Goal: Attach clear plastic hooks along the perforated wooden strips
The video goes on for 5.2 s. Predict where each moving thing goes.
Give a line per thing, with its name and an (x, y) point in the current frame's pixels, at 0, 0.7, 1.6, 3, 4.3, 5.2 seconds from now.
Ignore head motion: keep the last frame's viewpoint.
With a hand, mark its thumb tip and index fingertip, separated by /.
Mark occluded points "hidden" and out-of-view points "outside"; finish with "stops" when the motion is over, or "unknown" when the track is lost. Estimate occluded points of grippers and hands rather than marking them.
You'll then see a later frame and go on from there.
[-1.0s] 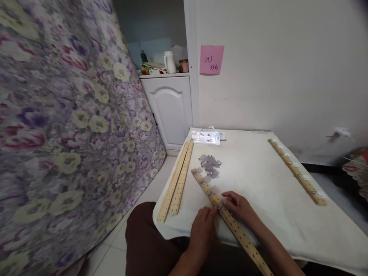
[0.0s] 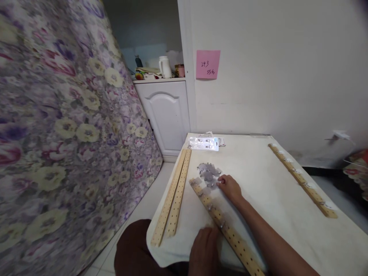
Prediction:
perforated wooden strip: (224, 227) (223, 226) (232, 235) stops
clear plastic hook: (217, 182) (221, 182) (245, 203) (241, 238) (238, 240) (239, 241)
left hand: (209, 244)/(218, 231) (210, 245)/(219, 230) (214, 243)/(222, 231) (224, 270)/(238, 246) (225, 269)/(238, 247) (223, 267)/(237, 247)
right hand: (220, 183)/(219, 181) (223, 186)/(221, 182) (255, 203)/(251, 199) (246, 236)/(244, 233) (241, 240)/(241, 232) outside

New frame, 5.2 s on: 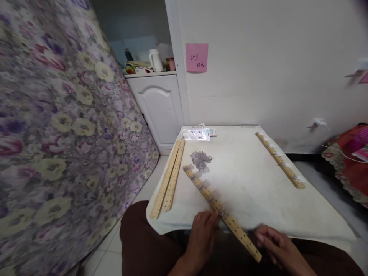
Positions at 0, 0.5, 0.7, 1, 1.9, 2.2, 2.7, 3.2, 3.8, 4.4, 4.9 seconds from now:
clear plastic hook: hidden hidden hidden hidden (217, 171) (231, 179) (253, 217) (240, 222) (240, 226) stops
left hand: (209, 230)/(220, 213) (206, 220)/(212, 210) (203, 210)/(207, 205) (202, 210)/(207, 207) (202, 210)/(206, 207) (204, 210)/(207, 206) (236, 243)/(237, 236) (241, 239)/(242, 232) (235, 232)/(241, 230) (236, 228)/(241, 232) (237, 228)/(239, 233)
right hand: (257, 233)/(258, 242) (255, 229)/(257, 240) (238, 195)/(239, 201) (211, 175)/(210, 170) (222, 169)/(222, 169) (236, 178)/(235, 176) (255, 210)/(251, 206) (243, 220)/(240, 218) (243, 219)/(238, 215) (242, 220)/(238, 216) (241, 221)/(239, 217)

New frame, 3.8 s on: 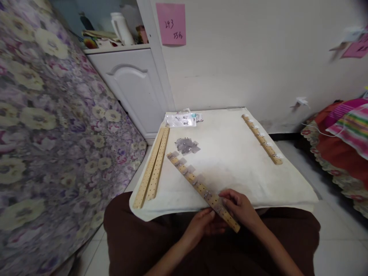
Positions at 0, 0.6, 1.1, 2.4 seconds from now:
left hand: (216, 213)/(222, 210) (216, 209)/(222, 211) (217, 209)/(220, 212) (209, 211)/(215, 216)
right hand: (224, 200)/(220, 197) (223, 201)/(220, 197) (222, 202)/(220, 199) (229, 223)/(227, 225)

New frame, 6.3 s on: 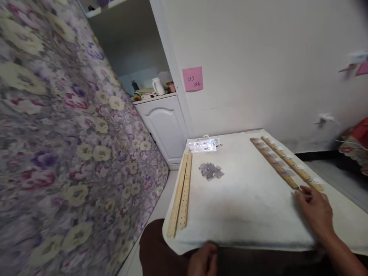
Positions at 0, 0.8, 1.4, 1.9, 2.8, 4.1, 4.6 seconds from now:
perforated wooden strip: (186, 186) (189, 188) (196, 189) (198, 193) (224, 207) (212, 199) (214, 199)
clear plastic hook: hidden hidden hidden hidden hidden (215, 165) (200, 178)
right hand: (298, 192)/(301, 187) (296, 194)/(295, 191) (229, 206)/(227, 203) (203, 212)/(204, 202) (255, 229)/(253, 226) (216, 166)/(217, 163) (204, 179)/(200, 175)

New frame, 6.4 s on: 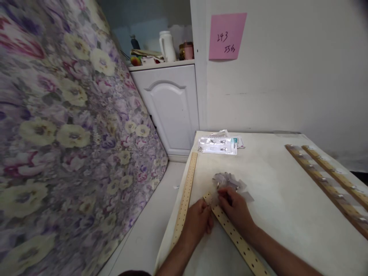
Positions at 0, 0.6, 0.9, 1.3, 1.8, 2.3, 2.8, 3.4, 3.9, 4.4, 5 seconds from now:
left hand: (211, 206)/(209, 212) (212, 208)/(210, 213) (209, 207)/(208, 209) (209, 206)/(209, 205) (207, 205)/(210, 204) (207, 205)/(211, 204) (207, 206)/(212, 203) (207, 207)/(211, 204) (205, 207)/(208, 206) (208, 212)/(210, 215) (222, 222)/(223, 230)
right hand: (221, 197)/(218, 193) (223, 197)/(218, 194) (223, 198)/(218, 195) (222, 197)/(217, 195) (222, 197)/(218, 196) (221, 197)/(218, 198) (217, 200)/(216, 199) (217, 201)/(216, 200) (225, 199)/(220, 198) (247, 187)/(242, 181) (252, 179)/(250, 181)

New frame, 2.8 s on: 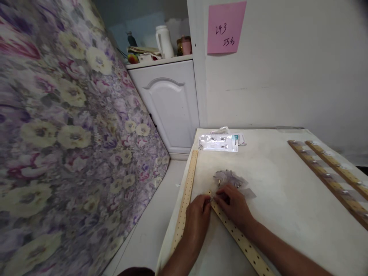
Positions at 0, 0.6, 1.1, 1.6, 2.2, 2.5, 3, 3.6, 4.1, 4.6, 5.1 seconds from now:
clear plastic hook: hidden hidden hidden (243, 182) (246, 177) (249, 170) (227, 192) (224, 212) (226, 214) stops
left hand: (208, 204)/(213, 200) (209, 205)/(213, 202) (206, 205)/(209, 204) (209, 210)/(211, 213) (223, 220)/(224, 227) (225, 221)/(225, 228) (221, 224)/(225, 228) (216, 222)/(224, 221) (219, 220)/(221, 223) (216, 221)/(221, 223) (214, 238)/(222, 216)
right hand: (219, 197)/(218, 196) (218, 198)/(217, 197) (226, 196)/(221, 196) (248, 185)/(244, 179) (253, 176)/(251, 178) (259, 172)/(257, 174) (235, 194)/(233, 198) (230, 205)/(227, 207) (232, 208)/(228, 206) stops

